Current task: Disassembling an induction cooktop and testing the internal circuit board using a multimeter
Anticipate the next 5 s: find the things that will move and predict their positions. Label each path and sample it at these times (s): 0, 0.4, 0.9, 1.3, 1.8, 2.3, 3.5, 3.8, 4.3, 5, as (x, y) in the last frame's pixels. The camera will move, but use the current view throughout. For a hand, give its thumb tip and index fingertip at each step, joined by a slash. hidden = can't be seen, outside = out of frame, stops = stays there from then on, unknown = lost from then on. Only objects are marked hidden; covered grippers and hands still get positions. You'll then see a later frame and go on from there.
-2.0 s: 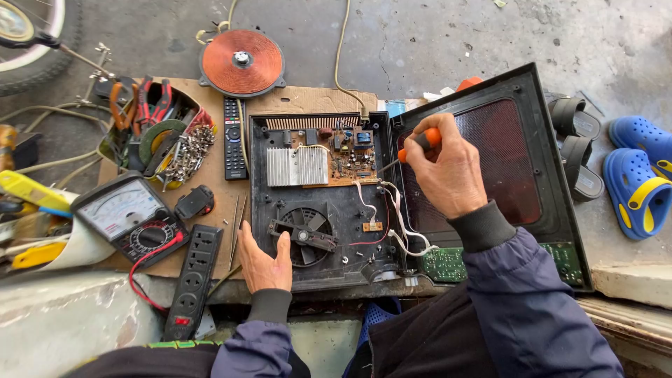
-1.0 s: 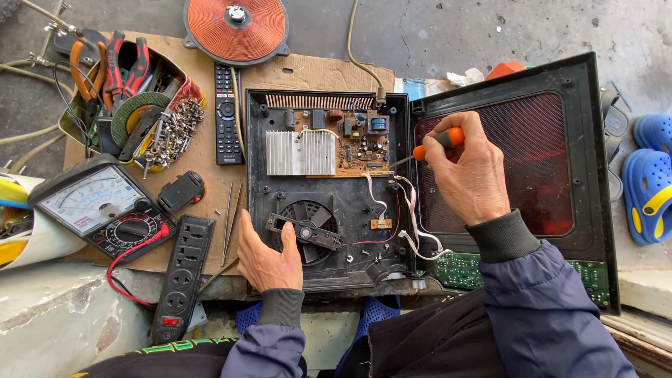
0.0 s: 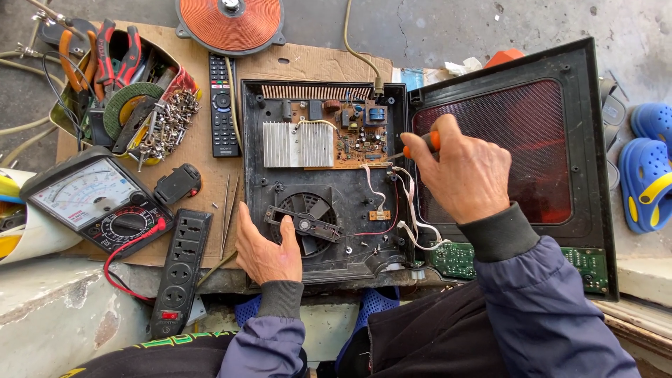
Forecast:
orange and black screwdriver: (414, 149) (417, 148) (414, 148) (424, 141) (423, 147) (415, 144) (422, 145) (428, 145) (438, 145) (454, 145)
left hand: (288, 220)/(241, 204) (291, 220)/(244, 201) (394, 157)/(401, 134) (389, 151)/(400, 130) (381, 141)/(391, 122) (390, 149)/(401, 129) (399, 160)/(394, 141) (400, 158)/(386, 155) (377, 159)/(380, 151) (384, 154)/(380, 155)
right hand: (408, 137)/(438, 147) (433, 158)/(420, 154) (421, 155)/(410, 128) (417, 140)/(424, 129) (426, 151)/(426, 137) (419, 134)/(440, 141) (431, 127)/(438, 131) (418, 132)/(441, 132) (425, 136)/(429, 132) (466, 149)/(462, 135)

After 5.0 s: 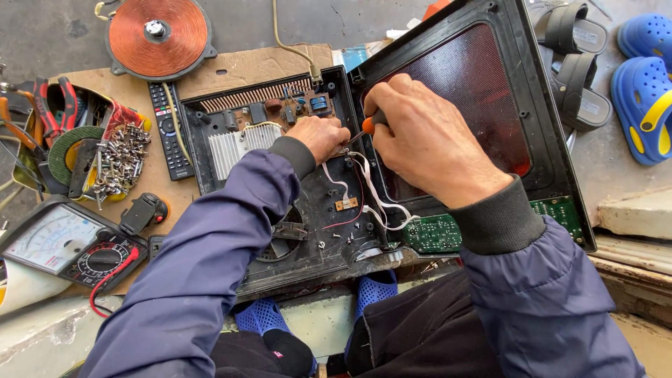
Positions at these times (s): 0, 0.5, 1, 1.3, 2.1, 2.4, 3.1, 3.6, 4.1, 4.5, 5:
orange and black screwdriver: (371, 124) (384, 108) (363, 59) (348, 55) (229, 72) (223, 85) (213, 92) (180, 105) (190, 96) (189, 96) (178, 80)
left hand: (341, 142)/(338, 143) (339, 138)/(334, 138) (342, 171)/(338, 172) (345, 233)/(342, 233) (254, 178)/(219, 171) (255, 179)/(212, 171) (250, 181)/(218, 177) (248, 181)/(214, 177) (216, 124)/(204, 88) (233, 116)/(236, 112) (235, 111)/(218, 109)
right hand: (383, 125)/(377, 112) (395, 114)/(393, 97) (381, 55)/(381, 38) (357, 53)/(361, 37) (235, 75)/(231, 55) (231, 86)/(227, 70) (222, 91)/(218, 76) (183, 109)/(166, 95) (190, 85)/(184, 75) (199, 93)/(181, 98) (159, 71)/(182, 68)

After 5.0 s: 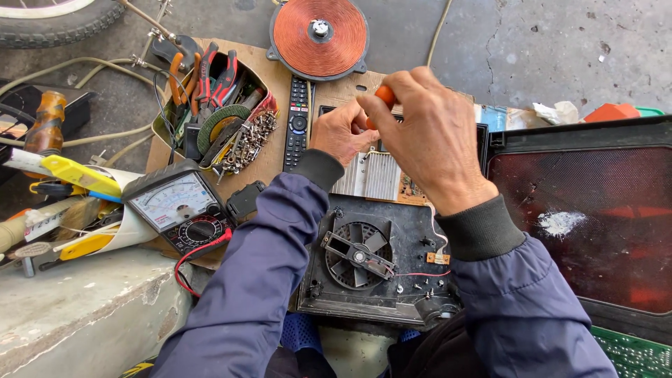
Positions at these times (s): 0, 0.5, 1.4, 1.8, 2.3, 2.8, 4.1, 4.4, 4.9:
orange and black screwdriver: (378, 109) (380, 116) (435, 127) (552, 122) (602, 133) (562, 139) (524, 160) (501, 174) (509, 166)
left hand: (377, 134)/(364, 128) (372, 137)/(360, 133) (354, 136)/(353, 129) (402, 223)/(395, 230) (409, 267)/(406, 263) (411, 260)/(403, 257) (416, 261)/(408, 259) (492, 187)/(476, 152) (472, 169)/(465, 167)
right hand: (366, 96)/(386, 99) (366, 100)/(391, 112) (453, 122)/(448, 106) (590, 94)/(596, 92) (595, 139)/(593, 136) (556, 147)/(545, 141) (533, 170)/(506, 165) (520, 180)/(497, 174) (506, 178)/(501, 174)

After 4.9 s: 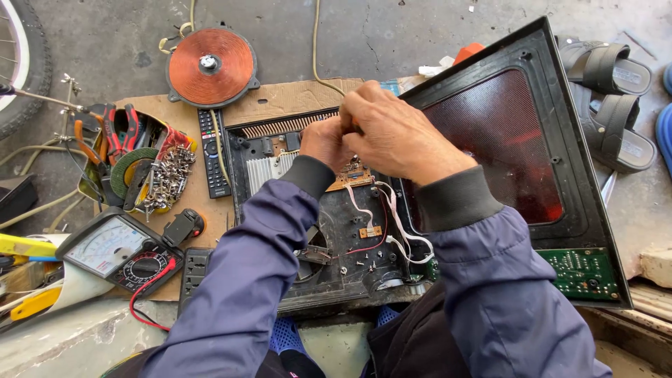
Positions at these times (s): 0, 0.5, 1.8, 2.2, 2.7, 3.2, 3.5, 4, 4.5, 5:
orange and black screwdriver: (360, 122) (365, 114) (365, 120) (365, 120) (361, 110) (357, 122) (361, 120) (359, 111) (372, 120) (376, 124)
left hand: (364, 137)/(356, 137) (368, 134)/(366, 122) (372, 137)/(374, 118) (371, 137)/(374, 118) (364, 135)/(362, 119) (367, 132)/(359, 121) (372, 136)/(365, 95) (367, 134)/(360, 121) (349, 138)/(353, 136) (349, 141)/(358, 129)
right hand: (354, 133)/(350, 131) (365, 119)/(360, 107) (375, 125)/(367, 111) (376, 126)/(367, 112) (347, 101)/(381, 110) (359, 127)/(353, 128) (361, 94)/(370, 93) (349, 91)/(385, 103) (384, 119)/(373, 115) (383, 123)/(377, 127)

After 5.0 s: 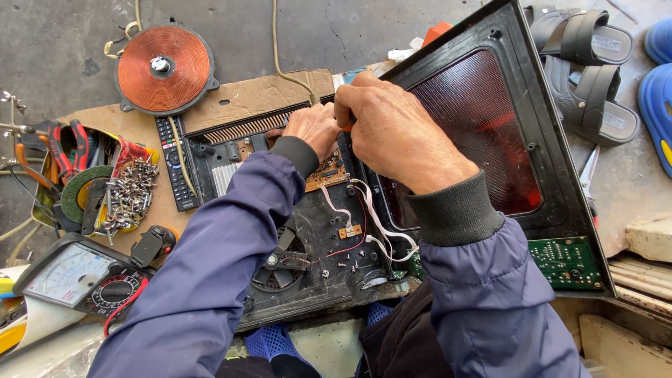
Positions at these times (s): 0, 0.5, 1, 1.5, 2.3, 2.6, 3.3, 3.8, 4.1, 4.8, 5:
orange and black screwdriver: (348, 124) (394, 71) (386, 75) (379, 88) (374, 92) (374, 97) (366, 131) (368, 189) stops
circuit board with heatsink: (269, 153) (269, 153) (269, 153) (269, 153) (271, 174) (270, 174) (275, 171) (274, 171) (275, 168) (281, 166) (281, 167)
left hand: (327, 137)/(334, 123) (332, 140)/(330, 135) (339, 254)/(336, 259) (254, 210)/(207, 196) (283, 198)/(199, 183) (276, 187)/(190, 172) (275, 196)/(199, 177) (276, 186)/(201, 172) (271, 189)/(205, 175) (231, 179)/(227, 177) (233, 184)/(223, 178)
right hand: (355, 122)/(349, 127) (429, 59)/(412, 41) (431, 48)/(415, 61) (404, 30)/(417, 10) (395, 18)/(402, 24) (394, 18)/(400, 27) (379, 48)/(374, 56) (332, 168)/(346, 162) (332, 171)/(339, 164) stops

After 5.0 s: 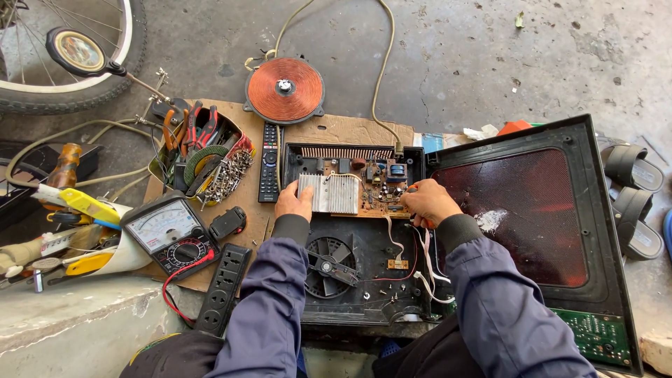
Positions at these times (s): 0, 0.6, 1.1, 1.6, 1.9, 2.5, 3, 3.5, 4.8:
orange and black screwdriver: (432, 226) (445, 217) (449, 211) (454, 187) (457, 184) (499, 227) (457, 313) (398, 274) (388, 321)
circuit board with heatsink: (355, 188) (357, 183) (365, 172) (377, 141) (379, 140) (363, 174) (333, 289) (327, 282) (330, 281)
left hand: (310, 189)/(299, 182) (311, 184)/(300, 180) (309, 161)/(302, 155) (326, 105)/(323, 116) (327, 108)/(319, 118) (254, 170)/(265, 167) (272, 306)/(259, 307) (273, 290)/(263, 297) (288, 327)/(264, 323)
right hand: (407, 203)/(408, 204) (420, 194)/(416, 192) (427, 176)/(425, 167) (443, 141)/(451, 142) (447, 132)/(456, 139) (489, 134)/(476, 160) (414, 242)/(422, 277) (359, 230)/(374, 242) (379, 271)/(388, 267)

